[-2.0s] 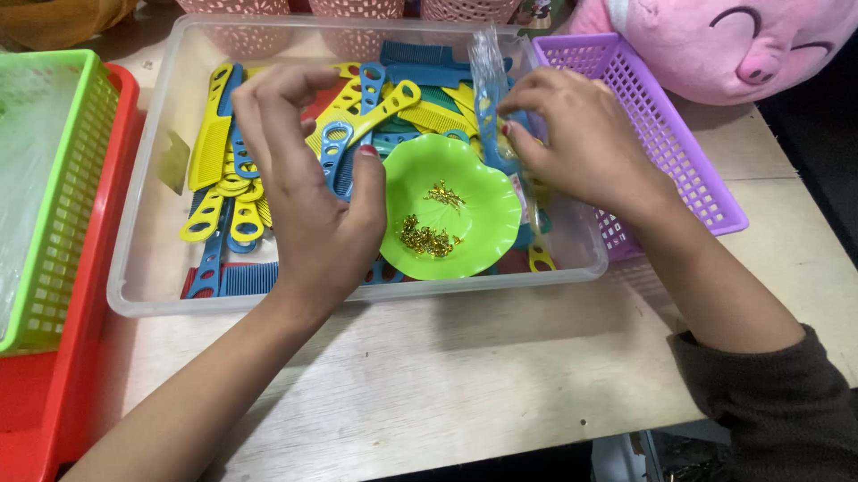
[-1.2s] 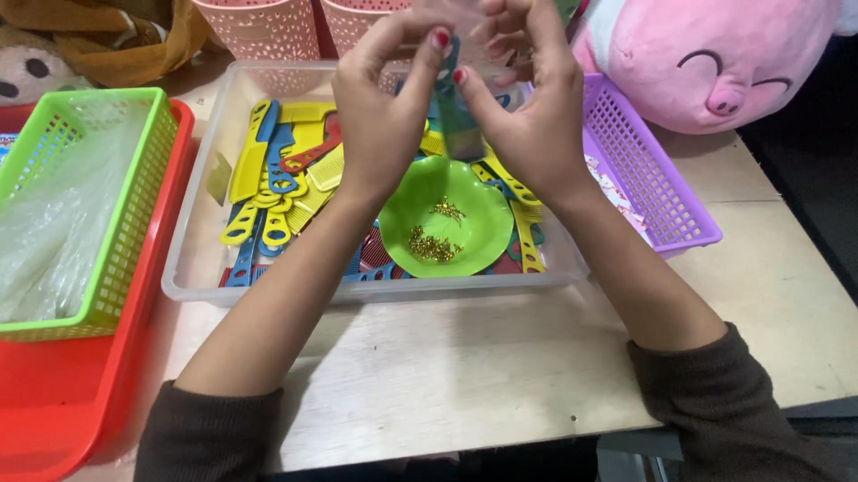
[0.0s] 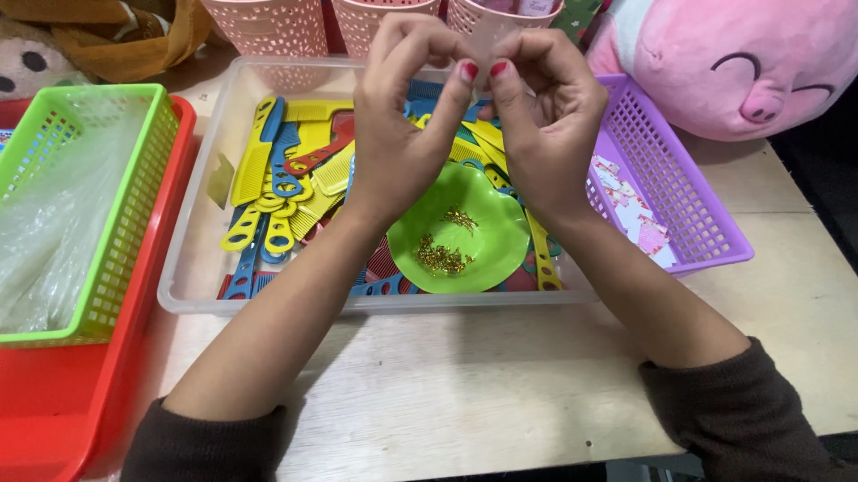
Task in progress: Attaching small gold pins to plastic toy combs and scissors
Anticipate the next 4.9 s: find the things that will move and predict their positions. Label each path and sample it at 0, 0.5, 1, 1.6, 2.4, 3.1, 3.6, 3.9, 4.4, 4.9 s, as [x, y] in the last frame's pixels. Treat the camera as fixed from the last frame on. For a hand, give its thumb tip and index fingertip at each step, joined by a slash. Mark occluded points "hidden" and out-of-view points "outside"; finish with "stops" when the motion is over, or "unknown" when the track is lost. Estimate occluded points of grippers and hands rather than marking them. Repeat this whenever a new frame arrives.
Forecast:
blue comb in clear plastic bag: [469, 102] [450, 112] [438, 119] [430, 101] [444, 108] [418, 117] [406, 143] [378, 118] [377, 125] [431, 110]
left hand: [469, 60]/[468, 66] [471, 69]/[478, 64] [468, 69]/[457, 56] [473, 64]/[467, 66] [480, 84]/[467, 88] [474, 100]/[459, 103] [478, 99]/[464, 98] [486, 106]/[476, 104] [488, 88]/[475, 109] [460, 103]/[460, 92]
right hand: [496, 61]/[496, 58] [490, 58]/[489, 61] [478, 72]/[474, 59] [501, 54]/[487, 58] [498, 53]/[495, 57] [491, 74]/[473, 85] [479, 77]/[490, 90] [499, 100]/[500, 99] [501, 103]/[529, 128] [474, 67]/[478, 90]

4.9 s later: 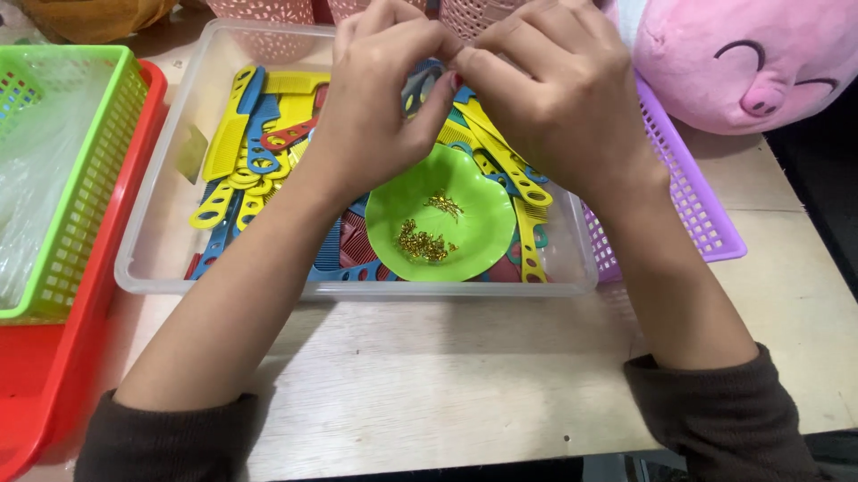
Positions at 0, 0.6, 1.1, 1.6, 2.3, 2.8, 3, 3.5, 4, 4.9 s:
blue comb in clear plastic bag: [420, 88] [412, 84] [406, 80] [334, 132] [331, 150] [330, 149] [328, 151] [336, 159] [344, 166] [265, 144]
left hand: [452, 83]/[451, 70] [481, 70]/[468, 88] [431, 65]/[427, 62] [373, 123]/[377, 126] [381, 134]/[378, 138] [379, 132]/[377, 136] [381, 132]/[378, 135] [396, 143]/[388, 143] [409, 158]/[408, 153] [397, 151]/[392, 167]
right hand: [467, 42]/[471, 69] [494, 89]/[499, 104] [501, 38]/[477, 65] [443, 186]/[443, 192] [439, 189]/[441, 188] [451, 153]/[454, 171] [459, 164]/[455, 176] [420, 156]/[420, 158] [419, 154]/[423, 161] [425, 152]/[419, 170]

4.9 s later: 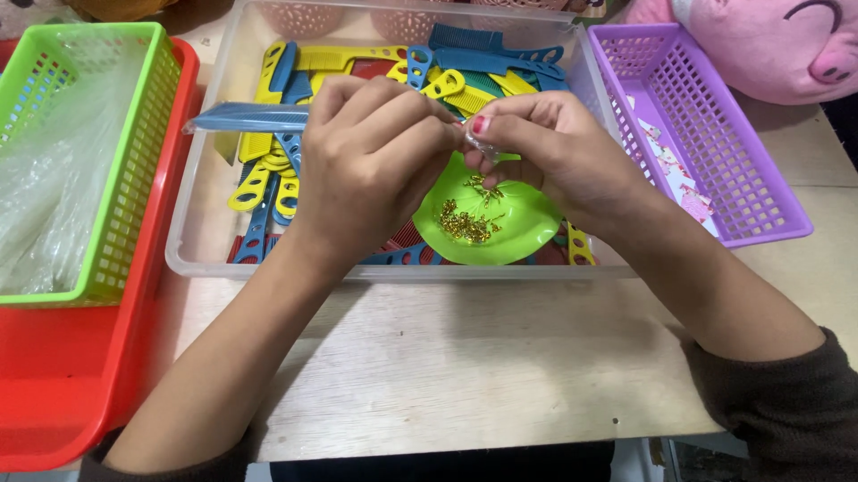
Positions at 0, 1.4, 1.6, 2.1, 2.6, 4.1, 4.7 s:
blue comb in clear plastic bag: [315, 120] [358, 163] [368, 164] [378, 155] [379, 154] [339, 182] [340, 183]
small gold pin: hidden [457, 116] [456, 120] hidden hidden hidden [472, 140]
left hand: [458, 124]/[448, 143] [447, 122]/[441, 136] [450, 133]/[442, 141] [453, 146]/[451, 143] [451, 140]/[449, 151] [455, 147]/[466, 150] [459, 142]/[451, 144]
right hand: [474, 127]/[467, 146] [466, 123]/[465, 126] [465, 127]/[464, 130] [475, 127]/[454, 146] [465, 152]/[460, 155] [484, 151]/[487, 152] [479, 138]/[478, 132]

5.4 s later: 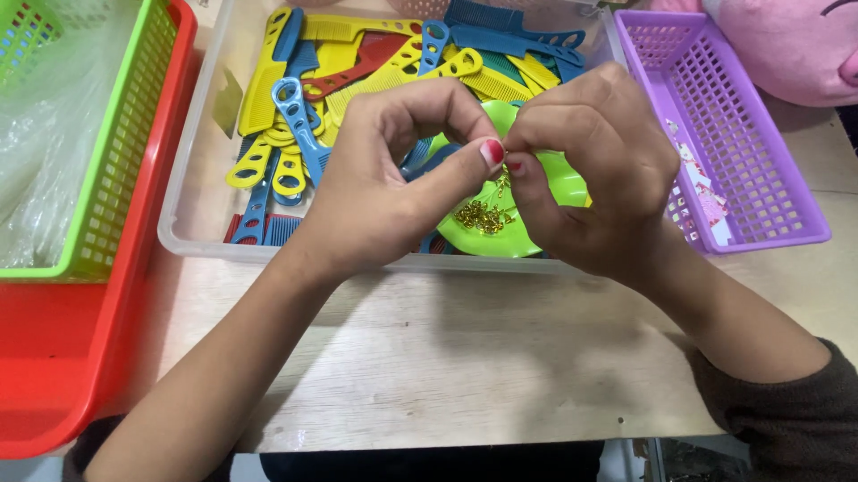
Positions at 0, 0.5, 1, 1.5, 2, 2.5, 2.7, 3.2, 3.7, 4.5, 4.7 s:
blue comb in clear plastic bag: [418, 163] [428, 158] [429, 54] [419, 11] [558, 7] outside [554, 2] [552, 3] outside outside outside
small gold pin: [505, 158] [517, 128] [603, 23] [491, 98] [522, 106] [520, 95] [514, 97] [516, 94] [516, 94] hidden hidden
left hand: [500, 144]/[489, 159] [507, 155]/[492, 134] [377, 54]/[347, 1] outside [551, 2]/outside [523, 42]/[522, 36] [514, 43]/[517, 44] [503, 44]/[518, 39] [512, 58]/[515, 36] [504, 44]/[512, 76] [501, 47]/[522, 65]
right hand: [514, 139]/[516, 147] [532, 116]/[532, 115] [610, 28]/[623, 22] [496, 102]/[498, 105] [553, 52]/[556, 49] [561, 38]/[567, 7] [551, 39]/[562, 30] [557, 35]/[565, 24] [556, 31]/[555, 23] [577, 32]/[567, 31] [571, 29]/[557, 16]

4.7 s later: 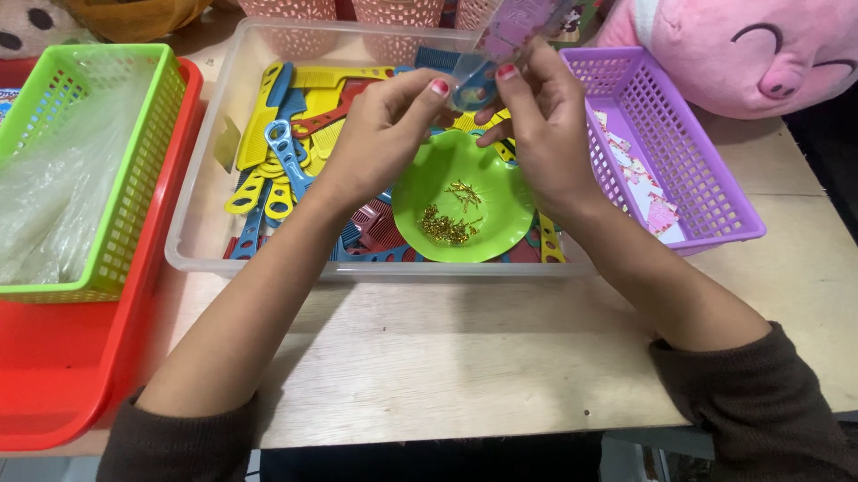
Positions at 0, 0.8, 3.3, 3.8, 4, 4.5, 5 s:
blue comb in clear plastic bag: [507, 40] [477, 46] hidden hidden hidden hidden hidden
left hand: [444, 85]/[467, 98] [452, 115]/[452, 89] outside unknown
right hand: [500, 68]/[488, 59] [482, 80]/[465, 71] [525, 61]/[527, 64] unknown

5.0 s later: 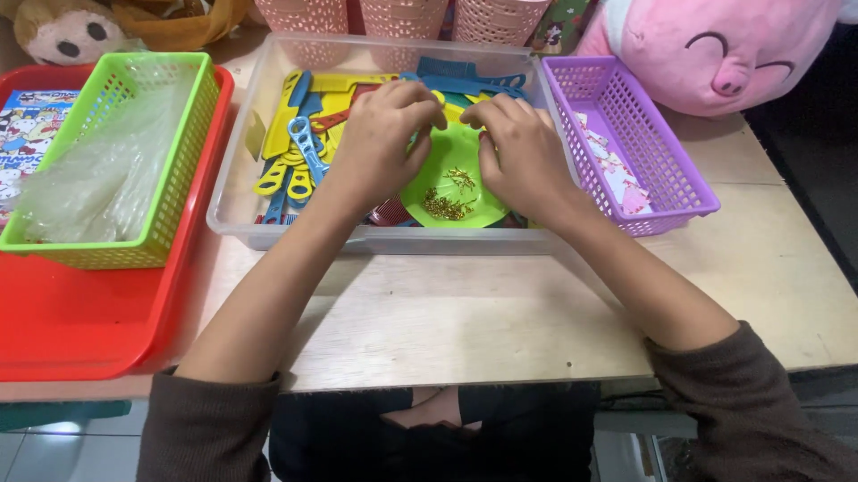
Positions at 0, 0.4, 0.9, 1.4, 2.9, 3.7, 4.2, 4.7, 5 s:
left hand: [424, 133]/[440, 126] [391, 129]/[399, 121] [409, 116]/[403, 155] [394, 97]/[413, 127] [417, 135]/[425, 134] stops
right hand: [486, 139]/[464, 122] [501, 133]/[476, 123] [488, 132]/[490, 168] [454, 166]/[447, 159] [463, 190]/[478, 196] [483, 172]/[462, 187] [469, 186]/[461, 191] [450, 208]/[445, 204] [444, 203]/[451, 200]

